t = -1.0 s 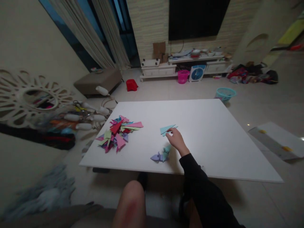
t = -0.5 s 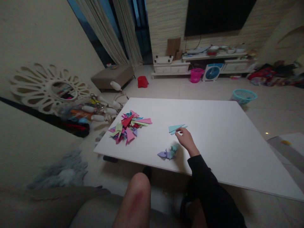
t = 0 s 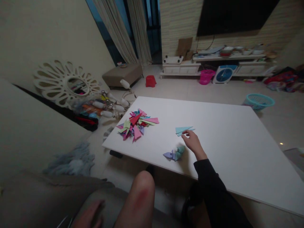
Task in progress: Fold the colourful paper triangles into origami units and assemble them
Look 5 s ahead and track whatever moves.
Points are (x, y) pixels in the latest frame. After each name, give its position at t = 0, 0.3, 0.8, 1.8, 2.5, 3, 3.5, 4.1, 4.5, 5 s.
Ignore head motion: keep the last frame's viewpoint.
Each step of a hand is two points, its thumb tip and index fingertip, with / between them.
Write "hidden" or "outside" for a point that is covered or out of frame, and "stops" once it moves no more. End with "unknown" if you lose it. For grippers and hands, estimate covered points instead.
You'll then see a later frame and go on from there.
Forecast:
pink folded paper triangle: (137, 133) (137, 133) (148, 132) (180, 130) (175, 134) (176, 131) (174, 133) stops
left hand: (108, 203)/(108, 199) (132, 140)/(130, 140) unknown
right hand: (183, 135)/(182, 134) (181, 135)/(181, 134) (179, 134)/(179, 133) (181, 126)/(183, 125) (175, 135)/(176, 132) (177, 132)/(178, 130) (176, 134)/(177, 131) (177, 133)/(178, 131) (176, 132)/(177, 132) (181, 131)/(182, 132)

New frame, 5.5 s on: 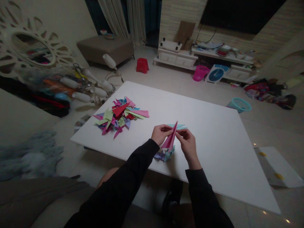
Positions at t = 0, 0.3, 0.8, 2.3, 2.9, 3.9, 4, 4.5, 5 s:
pink folded paper triangle: (171, 139) (174, 139) (178, 132) (167, 117) (169, 110) stops
pink folded paper triangle: (143, 113) (143, 113) (143, 113) (143, 113) (140, 114) (162, 133) (166, 132) (173, 133) (171, 136)
left hand: (175, 131)/(173, 130) (176, 134)/(175, 130) (173, 135)/(169, 132) (153, 126)/(156, 125) (151, 122)/(155, 121) (166, 124)/(163, 122) (168, 124)/(165, 122) (174, 126)/(173, 121) (172, 128)/(172, 122)
right hand: (175, 132)/(177, 133) (176, 133)/(180, 131) (180, 131)/(182, 131) (172, 119)/(169, 118) (145, 114)/(143, 110) (168, 136)/(168, 139) (170, 136)/(169, 139) (176, 131)/(177, 132) (171, 131)/(173, 132)

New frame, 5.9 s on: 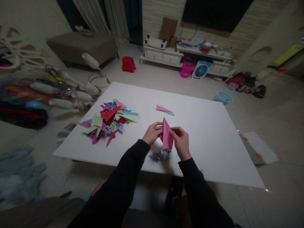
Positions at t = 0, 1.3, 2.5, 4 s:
pink folded paper triangle: (167, 135) (164, 136) (167, 138) (170, 141)
left hand: (166, 130)/(165, 125) (169, 131)/(167, 130) (168, 133)/(168, 127) (170, 133)/(167, 131)

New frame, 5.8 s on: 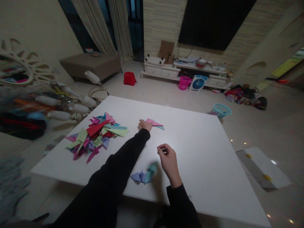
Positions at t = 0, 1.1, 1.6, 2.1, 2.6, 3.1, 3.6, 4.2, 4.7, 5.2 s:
light green folded paper triangle: (119, 131) (110, 129) (142, 145) (155, 143) (155, 137) (154, 140) (158, 138) (153, 135) (153, 136) (154, 138)
left hand: (153, 122)/(148, 120) (123, 136)/(124, 134) (143, 137)/(140, 133) (151, 159)/(148, 151) (148, 146)/(147, 141) (146, 150)/(144, 149) (152, 152)/(149, 149) (148, 147)/(148, 143) (147, 147)/(146, 144) (149, 146)/(148, 147)
right hand: (159, 148)/(158, 150) (154, 148)/(152, 151) (144, 149)/(144, 150) (155, 145)/(156, 148) (152, 143)/(153, 142) (149, 144)/(152, 142) (151, 144)/(154, 147) (153, 144)/(156, 144) (153, 144)/(156, 144) (153, 144)/(153, 144)

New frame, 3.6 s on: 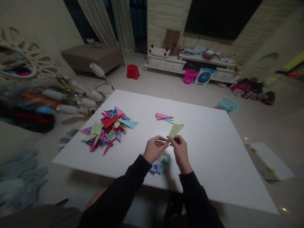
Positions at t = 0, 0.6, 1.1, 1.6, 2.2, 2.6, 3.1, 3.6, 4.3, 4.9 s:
light green folded paper triangle: (174, 131) (170, 130) (170, 130) (171, 132) (168, 131) (167, 130) (162, 129) (158, 130) (161, 130) (171, 135)
left hand: (169, 145)/(166, 142) (167, 140)/(164, 136) (166, 139)/(162, 137) (167, 139)/(165, 140) (168, 144)/(167, 140) (169, 144)/(166, 139) (169, 144)/(167, 139) (165, 144)/(164, 138) (165, 148)/(164, 142) (160, 148)/(160, 143)
right hand: (169, 137)/(171, 140) (171, 137)/(173, 137) (171, 137)/(173, 137) (171, 137)/(170, 138) (168, 139)/(168, 136) (168, 139)/(174, 131) (167, 139)/(172, 135) (166, 139)/(169, 137) (165, 139)/(171, 137) (171, 137)/(173, 138)

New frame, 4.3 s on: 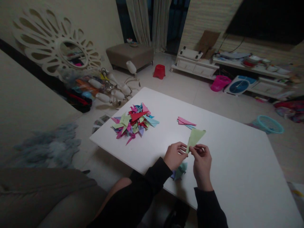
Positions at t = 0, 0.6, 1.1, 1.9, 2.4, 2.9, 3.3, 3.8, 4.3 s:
light green folded paper triangle: (195, 138) (201, 145) (200, 142) (204, 146) (193, 142) (185, 135) (183, 134) (187, 147) (176, 139)
left hand: (188, 156)/(188, 149) (183, 155)/(184, 149) (182, 147)/(183, 147) (186, 151)/(188, 147) (187, 148)/(187, 148) (188, 146)/(181, 144) (176, 144)/(178, 139) (180, 150)/(188, 151) (172, 139)/(174, 141)
right hand: (190, 146)/(196, 146) (197, 147)/(198, 148) (201, 146)/(204, 149) (202, 148)/(203, 149) (191, 147)/(195, 148) (186, 150)/(190, 148) (187, 149)/(188, 148) (191, 148)/(191, 149) (193, 150)/(192, 149)

